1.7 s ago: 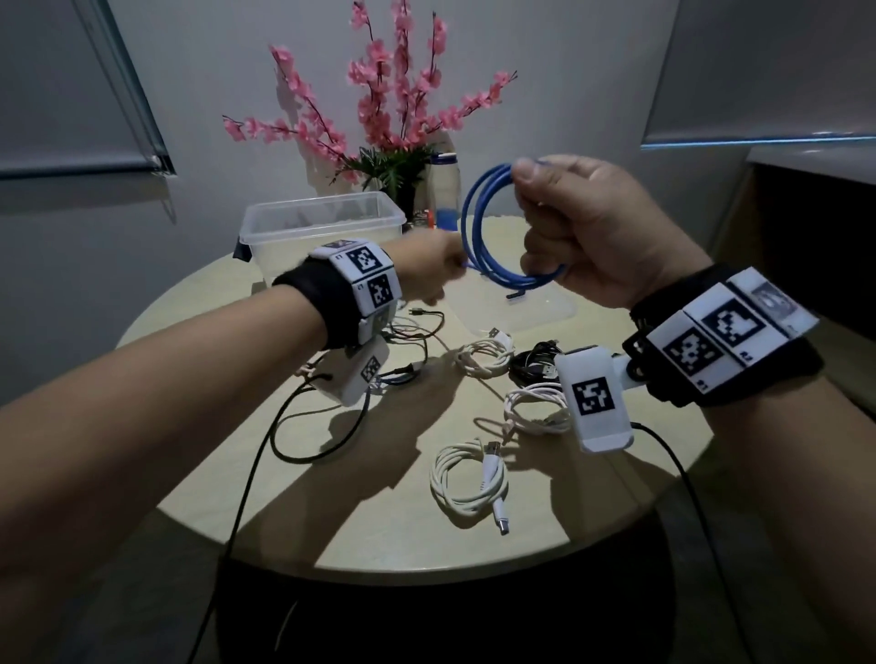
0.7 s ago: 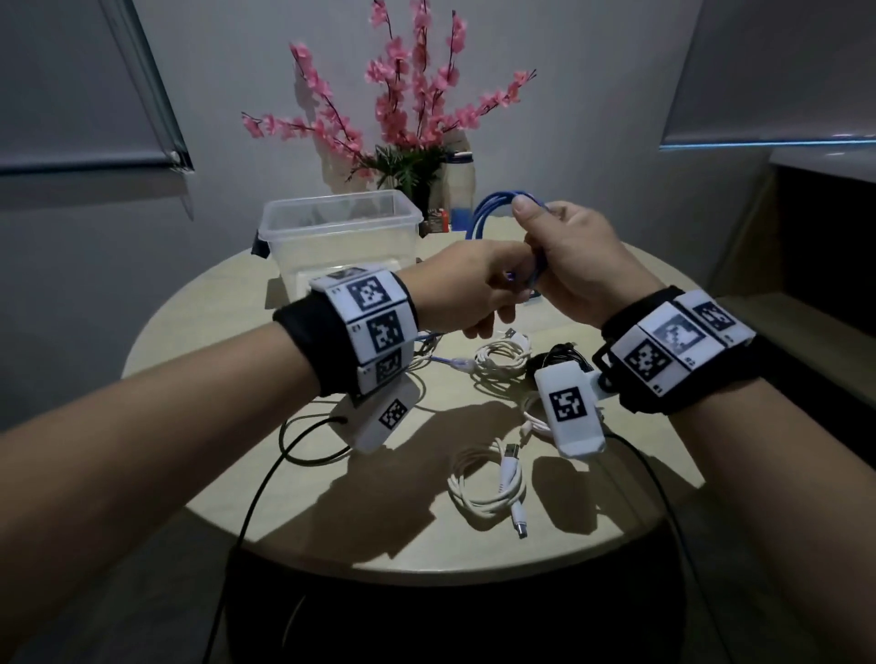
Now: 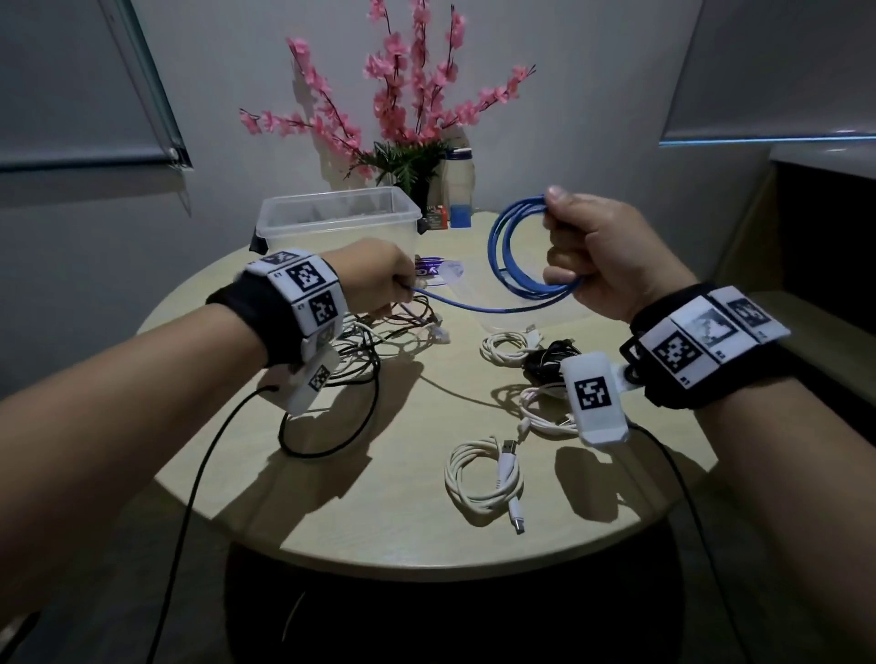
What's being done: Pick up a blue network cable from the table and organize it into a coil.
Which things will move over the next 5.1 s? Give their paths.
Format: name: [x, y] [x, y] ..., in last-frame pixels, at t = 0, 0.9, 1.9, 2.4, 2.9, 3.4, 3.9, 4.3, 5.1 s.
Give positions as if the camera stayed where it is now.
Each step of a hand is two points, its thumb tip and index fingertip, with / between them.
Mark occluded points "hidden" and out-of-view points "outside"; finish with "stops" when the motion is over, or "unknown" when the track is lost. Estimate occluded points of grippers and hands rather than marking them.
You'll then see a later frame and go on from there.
blue network cable: [527, 252] [485, 277] [481, 267] [476, 286] [489, 263] [484, 251] [481, 258] [475, 279] [477, 296]
left hand: [408, 292]/[409, 298] [402, 226]/[407, 227] [398, 221]/[403, 222] [450, 246]/[463, 247] [430, 214]/[446, 214] [395, 213]/[415, 219] [465, 229]/[474, 229] [482, 206]/[480, 216] [506, 232]/[518, 238]
right hand: [547, 191]/[558, 220] [489, 236]/[491, 255] [498, 221]/[492, 239] [476, 238]/[468, 258] [512, 216]/[496, 228] [510, 205]/[504, 228] [503, 208]/[484, 224] [485, 224]/[475, 243] [503, 179]/[476, 241]

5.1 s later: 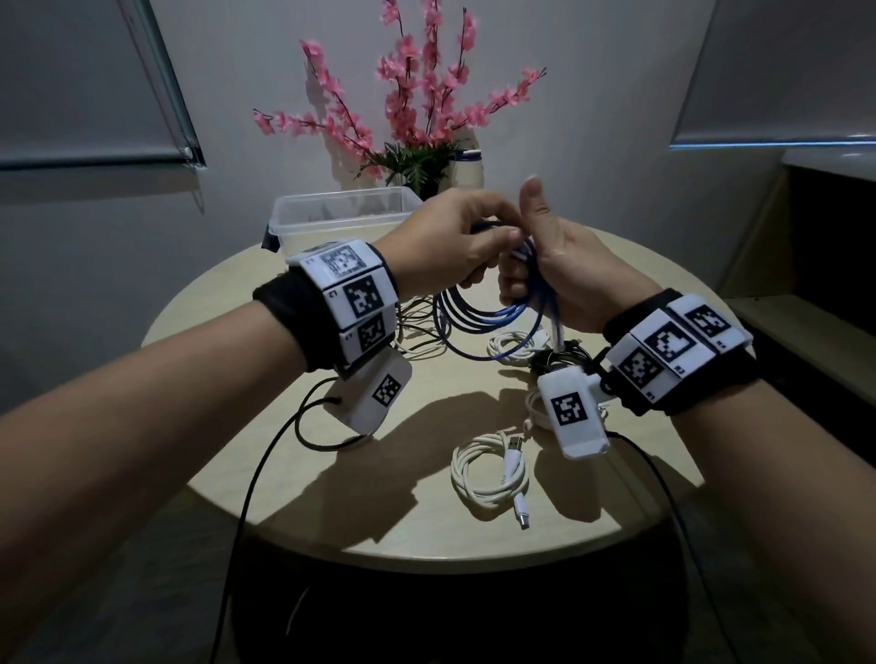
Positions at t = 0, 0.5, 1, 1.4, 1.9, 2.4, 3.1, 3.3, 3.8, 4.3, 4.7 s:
blue network cable: [486, 294] [461, 266] [474, 237] [484, 249] [485, 249] [473, 220] [493, 231] [485, 265] [471, 287] [483, 277] [500, 308]
left hand: [516, 231]/[527, 237] [463, 210]/[473, 218] [450, 182]/[464, 193] [460, 198]/[475, 205] [468, 201]/[483, 205] [454, 173]/[468, 169] [452, 208]/[459, 200] [459, 242]/[474, 242] [474, 224]/[465, 263] [461, 229]/[468, 263] [491, 259]/[494, 288]
right hand: [514, 179]/[485, 240] [537, 215]/[527, 233] [530, 236]/[524, 249] [506, 241]/[493, 235] [484, 280]/[485, 251] [480, 262]/[482, 268] [510, 239]/[506, 247] [508, 257]/[497, 268] [486, 266]/[480, 281] [499, 240]/[485, 241] [501, 268]/[482, 269]

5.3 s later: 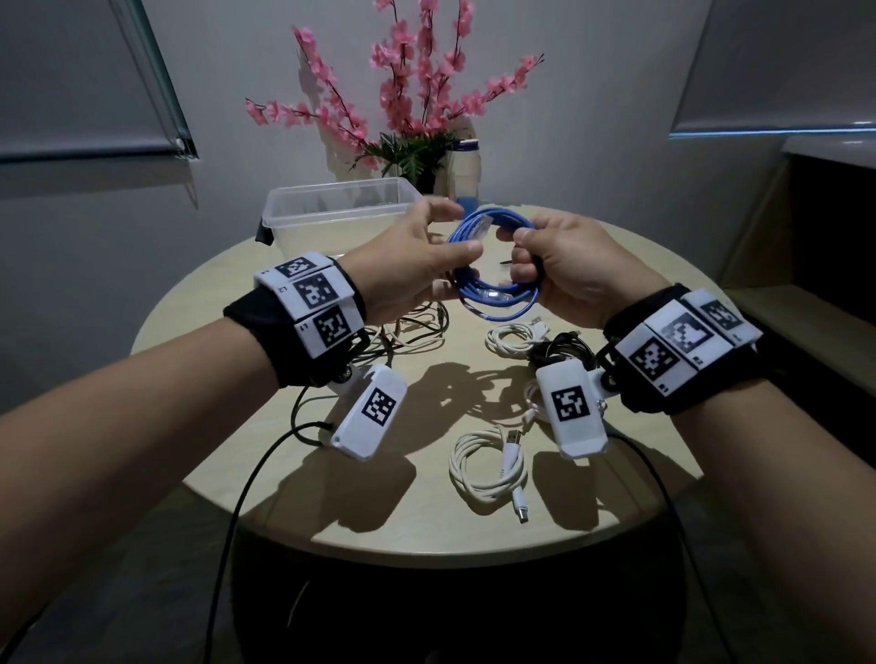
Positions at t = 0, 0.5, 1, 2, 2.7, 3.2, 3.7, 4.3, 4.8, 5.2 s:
blue network cable: [494, 261] [487, 259] [483, 281] [484, 291] [475, 292] [484, 288] [495, 288] [476, 295] [478, 293] [488, 302]
left hand: [478, 244]/[471, 222] [481, 231]/[487, 212] [465, 216]/[460, 210] [476, 252]/[473, 250] [470, 244]/[462, 238] [461, 229]/[483, 235] [476, 249]/[487, 246] [448, 216]/[447, 224] [450, 233]/[449, 243] [489, 237]/[489, 257]
right hand: [517, 235]/[492, 235] [506, 210]/[480, 224] [490, 237]/[489, 243] [496, 224]/[489, 239] [484, 233]/[481, 245] [492, 240]/[496, 244] [506, 243]/[523, 241] [479, 236]/[473, 258] [485, 238]/[481, 255] [492, 240]/[492, 248]

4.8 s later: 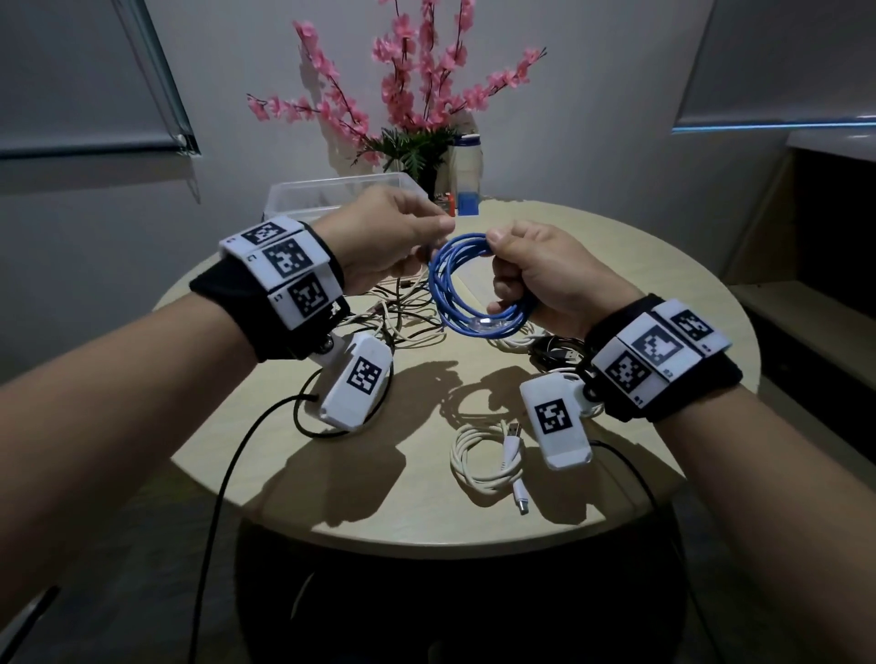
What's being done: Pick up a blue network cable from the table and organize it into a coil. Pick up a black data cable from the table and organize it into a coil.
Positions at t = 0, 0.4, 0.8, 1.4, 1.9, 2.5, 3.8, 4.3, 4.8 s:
blue network cable: [479, 286] [489, 295] [465, 299] [473, 279] [464, 306] [483, 379] [468, 382] stops
black data cable: [391, 335] [391, 335] [391, 335] [391, 335] [391, 335] [381, 344] [380, 340] [356, 318] [367, 313]
left hand: [451, 227]/[450, 237] [490, 231]/[491, 251] [470, 255]/[493, 255] [452, 266]/[469, 264] [459, 262]/[483, 274] [382, 429]/[356, 411] [392, 342]/[393, 351] [326, 317]/[320, 310] [373, 190]/[387, 210]
right hand: [486, 232]/[482, 249] [494, 234]/[493, 242] [483, 253]/[491, 254] [498, 264]/[492, 240] [485, 273]/[475, 277] [505, 351]/[505, 349] [468, 239]/[452, 231] [475, 239]/[473, 238] [491, 234]/[481, 252]

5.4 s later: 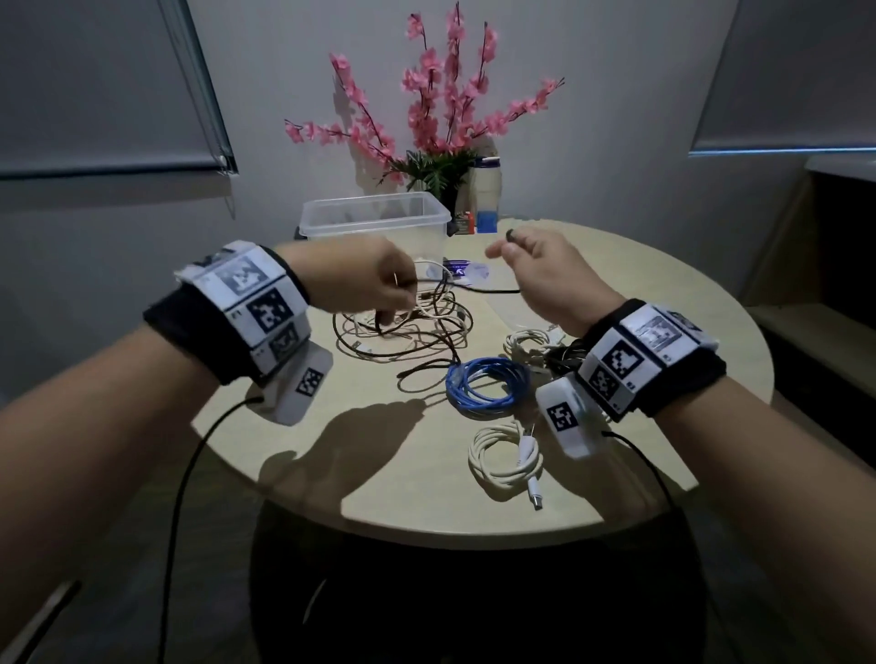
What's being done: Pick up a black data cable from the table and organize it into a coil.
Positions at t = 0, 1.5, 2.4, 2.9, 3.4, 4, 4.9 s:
black data cable: [424, 308] [420, 290] [418, 300] [411, 252] [453, 248] [471, 255] [473, 266]
left hand: [418, 300]/[408, 309] [394, 253]/[392, 263] [402, 261]/[415, 249] [385, 198]/[390, 200] [397, 323]/[387, 331] [422, 205]/[421, 223] [428, 209]/[435, 206]
right hand: [505, 243]/[485, 252] [459, 243]/[478, 289] [437, 275]/[436, 302] [452, 252]/[450, 283] [535, 202]/[521, 220] [512, 250]/[508, 271] [487, 245]/[502, 275]

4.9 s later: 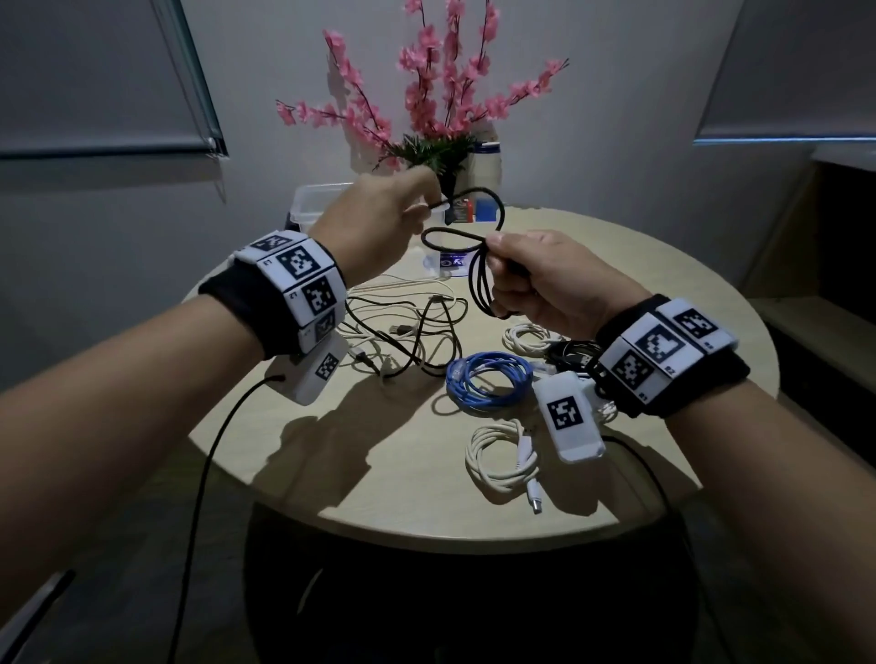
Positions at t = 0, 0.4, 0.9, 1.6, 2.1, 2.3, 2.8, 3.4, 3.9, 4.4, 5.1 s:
black data cable: [472, 257] [492, 258] [478, 261] [519, 240] [460, 254] [460, 272] [506, 228] [477, 248] [503, 239] [525, 252] [472, 258]
left hand: [425, 197]/[433, 194] [428, 288]/[433, 295] [413, 161]/[428, 171] [418, 355]/[423, 361] [424, 207]/[425, 221] [428, 207]/[417, 217] [391, 316]/[380, 315] [389, 166]/[398, 156] [393, 244]/[395, 241] [424, 357]/[418, 351] [404, 196]/[406, 208]
right hand: [487, 236]/[503, 268] [506, 219]/[510, 247] [473, 252]/[499, 287] [548, 178]/[528, 195] [468, 246]/[459, 279] [456, 243]/[478, 280] [546, 170]/[541, 207] [496, 218]/[510, 254] [532, 199]/[538, 230] [536, 195]/[514, 210] [454, 269]/[468, 289]

